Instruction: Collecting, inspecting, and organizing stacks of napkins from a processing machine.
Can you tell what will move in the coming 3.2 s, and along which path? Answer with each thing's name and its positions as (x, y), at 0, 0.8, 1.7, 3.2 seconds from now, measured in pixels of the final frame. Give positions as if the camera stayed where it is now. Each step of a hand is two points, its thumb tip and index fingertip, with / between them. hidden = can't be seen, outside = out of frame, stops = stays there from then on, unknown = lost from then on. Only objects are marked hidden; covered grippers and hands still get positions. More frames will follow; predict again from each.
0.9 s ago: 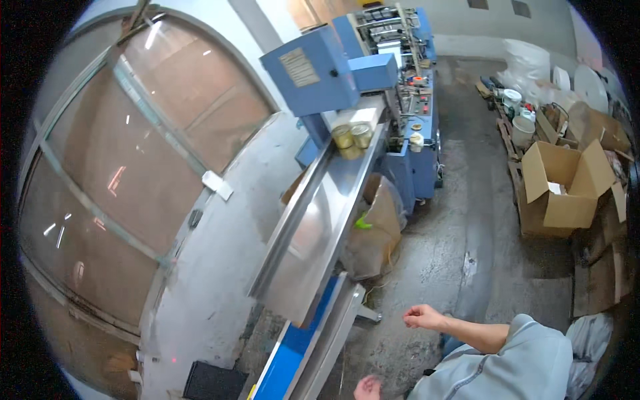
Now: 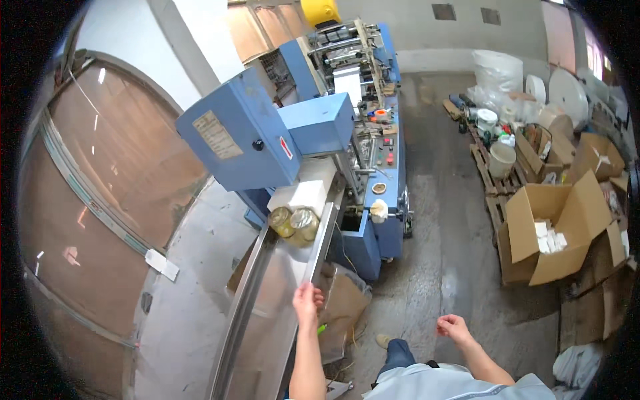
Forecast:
foil-topped jar with pale contents: (304, 225) (300, 216) (356, 193) (309, 207)
stack of white napkins: (309, 196) (309, 196) (308, 193) (285, 278)
left hand: (312, 283)/(314, 282) (266, 240)/(270, 242) (313, 193)/(302, 201) (279, 280)/(272, 296)
right hand: (441, 320)/(440, 321) (313, 234)/(298, 222) (364, 189)/(353, 185) (288, 258)/(295, 266)

